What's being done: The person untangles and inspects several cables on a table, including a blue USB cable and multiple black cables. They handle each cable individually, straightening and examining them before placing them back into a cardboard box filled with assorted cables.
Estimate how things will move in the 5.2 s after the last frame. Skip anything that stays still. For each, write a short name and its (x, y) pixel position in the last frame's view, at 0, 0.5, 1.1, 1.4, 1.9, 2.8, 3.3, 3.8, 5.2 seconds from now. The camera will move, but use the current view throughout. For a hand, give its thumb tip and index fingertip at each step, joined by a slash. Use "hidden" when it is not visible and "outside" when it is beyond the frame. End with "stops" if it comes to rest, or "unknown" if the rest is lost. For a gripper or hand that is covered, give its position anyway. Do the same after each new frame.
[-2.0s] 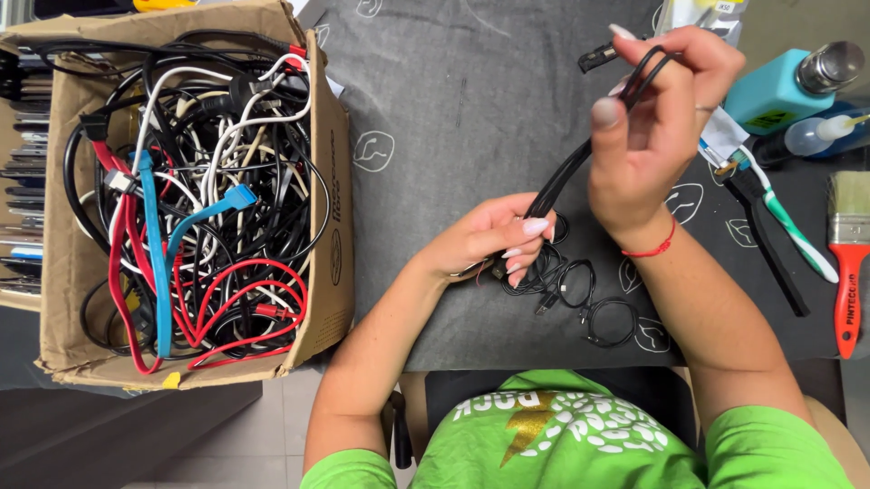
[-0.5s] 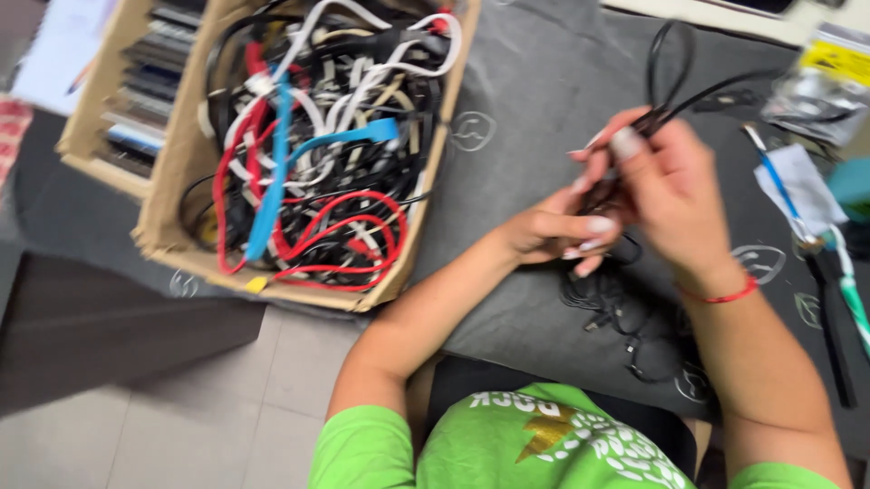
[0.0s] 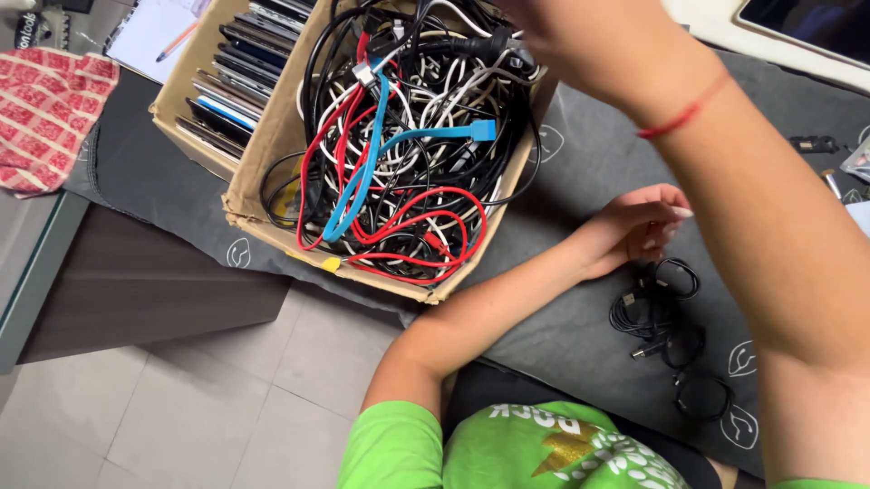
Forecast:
thick black cable: (476, 48) (386, 25) hidden hidden hidden hidden hidden hidden hidden
thin black cable: (701, 395) (701, 395) (701, 395) (701, 395) (701, 395) (718, 270) (710, 270) (708, 267) (704, 260)
left hand: (682, 217)/(683, 215) (679, 224)/(677, 220) (674, 231)/(674, 223) (685, 328)/(721, 267) (662, 262)/(674, 240) (688, 280)/(695, 249) (678, 266)/(681, 258) (675, 267)/(664, 237) (674, 254)/(672, 246)
right hand: (561, 19)/(576, 29) (430, 39)/outside (656, 170)/(663, 120) (814, 254)/(815, 220) (706, 393)/(691, 329) (718, 267)/(728, 252) (714, 272)/(712, 247) (711, 277)/(729, 245) (703, 289)/(714, 243)

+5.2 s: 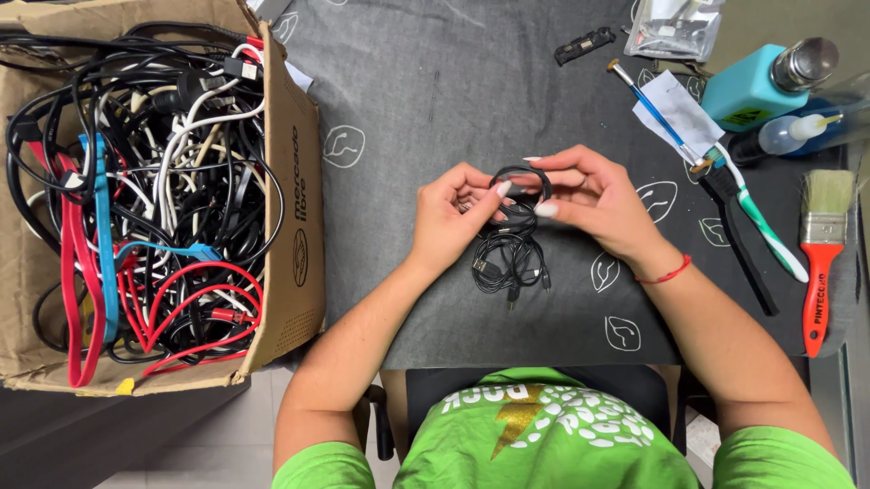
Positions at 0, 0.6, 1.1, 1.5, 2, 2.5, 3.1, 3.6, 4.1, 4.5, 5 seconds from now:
thin black cable: (521, 187) (523, 188) (503, 156) (481, 155) (551, 198) (554, 223) (505, 124) (438, 192) (557, 227) (553, 232) (364, 172)
left hand: (504, 189)/(501, 182) (499, 182)/(500, 179) (475, 167)/(478, 165) (418, 141)/(421, 154) (483, 180)/(490, 172) (521, 214)/(542, 215) (390, 158)/(402, 192) (421, 151)/(467, 130) (518, 206)/(544, 154) (531, 216)/(495, 123) (446, 119)/(491, 128)
right hand: (536, 213)/(533, 164) (539, 196)/(530, 183) (575, 151)/(556, 158) (690, 99)/(667, 114) (667, 120)/(646, 134) (601, 160)/(592, 153) (698, 90)/(689, 101) (580, 161)/(574, 164) (529, 215)/(521, 193) (529, 222)/(515, 201) (460, 101)/(460, 102)

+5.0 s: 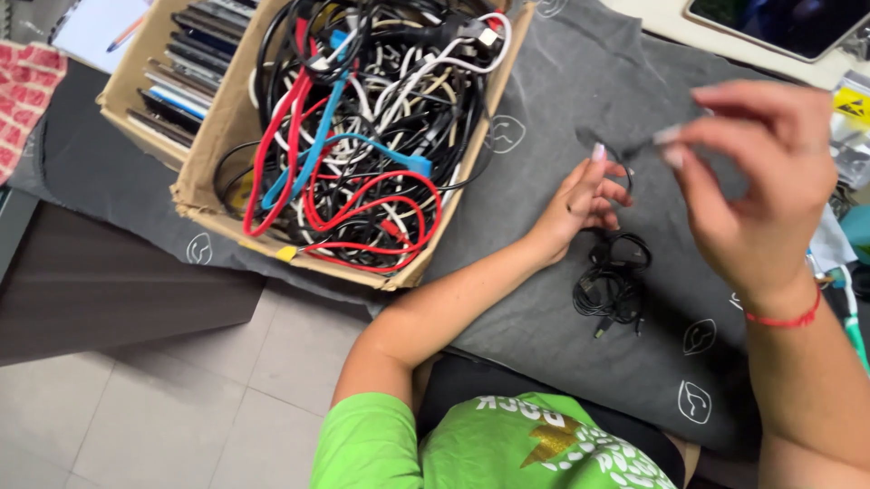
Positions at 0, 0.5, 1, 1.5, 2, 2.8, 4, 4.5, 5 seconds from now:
thin black cable: (618, 153) (359, 24) hidden hidden hidden hidden hidden hidden hidden
short black USB cable: (623, 251) (623, 251) (623, 251) (623, 251) (636, 260) (666, 233) (726, 185) (720, 225) (742, 146)
left hand: (599, 149)/(622, 173) (617, 190)/(641, 191) (617, 186)/(637, 189) (614, 164)/(631, 195) (614, 253)/(612, 240) (638, 228)/(635, 212) (641, 187)/(637, 202) (628, 191)/(580, 200) (644, 186)/(615, 214)
right hand: (676, 133)/(674, 134) outside (406, 68)/(396, 54) (672, 63)/(655, 42) (686, 222)/(678, 213) (666, 251)/(667, 249) (787, 186)/(785, 201) (821, 265)/(784, 277) (815, 188)/(786, 207)

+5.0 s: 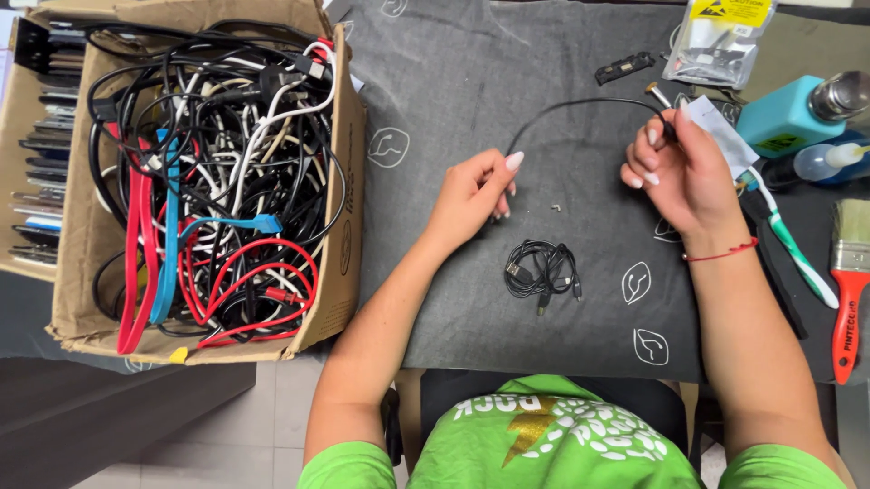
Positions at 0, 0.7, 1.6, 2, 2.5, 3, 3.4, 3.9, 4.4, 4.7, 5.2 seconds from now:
short black USB cable: (578, 102) (509, 86) hidden hidden hidden hidden hidden hidden hidden hidden hidden
short black USB cable: (557, 270) (557, 270) (557, 270) (557, 270) (557, 270) (557, 270) (557, 270) (556, 247) (533, 168) (541, 144) (563, 148)
flat red cable with black strap: (140, 238) (140, 238) (131, 261) (144, 271) (152, 253) (124, 223) stops
left hand: (517, 162)/(505, 195) (505, 143)/(513, 137) (446, 116)/(505, 135) (458, 112)/(520, 131) (467, 110)/(526, 134) (495, 122)/(519, 157) (558, 226)/(558, 192) (554, 234)/(550, 223) (521, 147)/(518, 141) (526, 123)/(521, 122) (546, 133)/(549, 131)
right hand: (677, 111)/(658, 137) (556, 164)/(548, 166) (72, 274)/(145, 267) (131, 306)/(142, 293) (184, 296)/(223, 270) (364, 252)/(370, 241) (587, 130)/(586, 134) (581, 137)/(579, 143) (561, 141)/(550, 150) (565, 157)/(548, 151) (565, 145)/(573, 147)

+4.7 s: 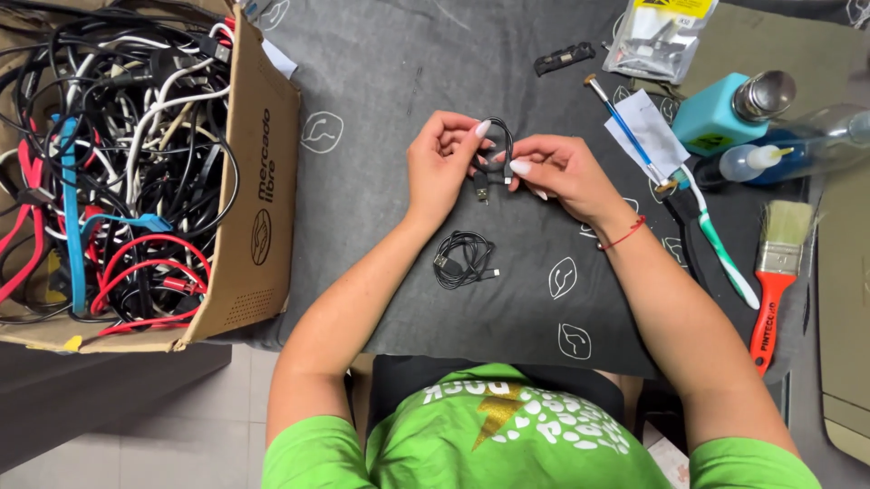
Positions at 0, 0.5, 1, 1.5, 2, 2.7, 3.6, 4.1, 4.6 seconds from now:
short black USB cable: (495, 149) (520, 153) (511, 138) (522, 149) (519, 153) (519, 152) (521, 131) (551, 121) (587, 134)
left hand: (481, 126)/(477, 124) (501, 138)/(506, 135) (473, 116)/(486, 125) (495, 136)/(493, 161) (500, 150)/(491, 161) (505, 144)/(500, 120) (472, 120)/(481, 116) (527, 162)/(538, 174) (539, 180)/(553, 170)
right hand: (518, 165)/(503, 156) (524, 149)/(532, 151) (535, 141)/(538, 148) (548, 130)/(550, 145) (547, 130)/(541, 150) (538, 139)/(538, 148) (549, 139)/(538, 148) (586, 109)/(575, 114) (629, 94)/(609, 112)

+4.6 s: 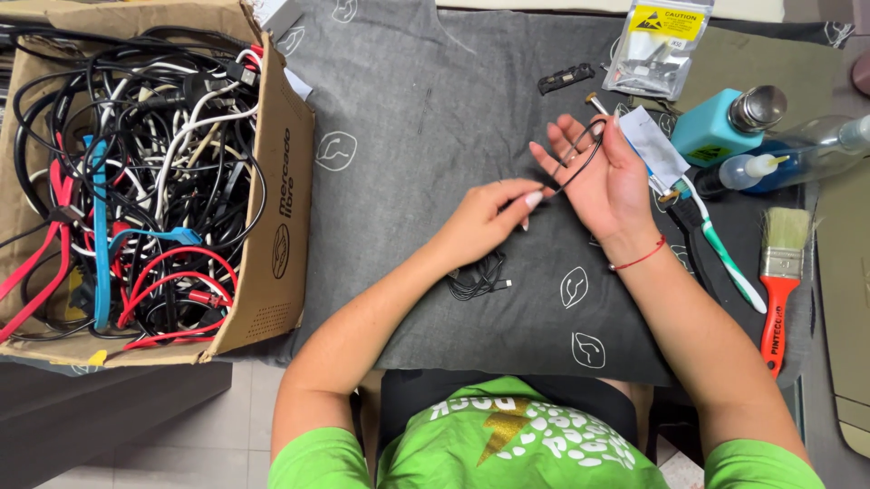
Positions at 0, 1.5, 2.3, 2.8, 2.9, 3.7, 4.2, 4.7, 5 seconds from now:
coiled black USB cable bundle: (477, 274) (477, 274) (477, 274) (477, 274) (477, 274) (477, 274) (477, 274) (503, 218) (500, 173)
left hand: (534, 199)/(547, 190) (377, 194)/(370, 141) unknown
right hand: (615, 119)/(598, 135) (574, 118)/(550, 127) (566, 118)/(547, 129) (574, 123)/(556, 131) (568, 123)/(550, 132) (564, 125)/(547, 133) (559, 127)/(541, 130) (555, 128)/(539, 133) (548, 130)/(539, 130)

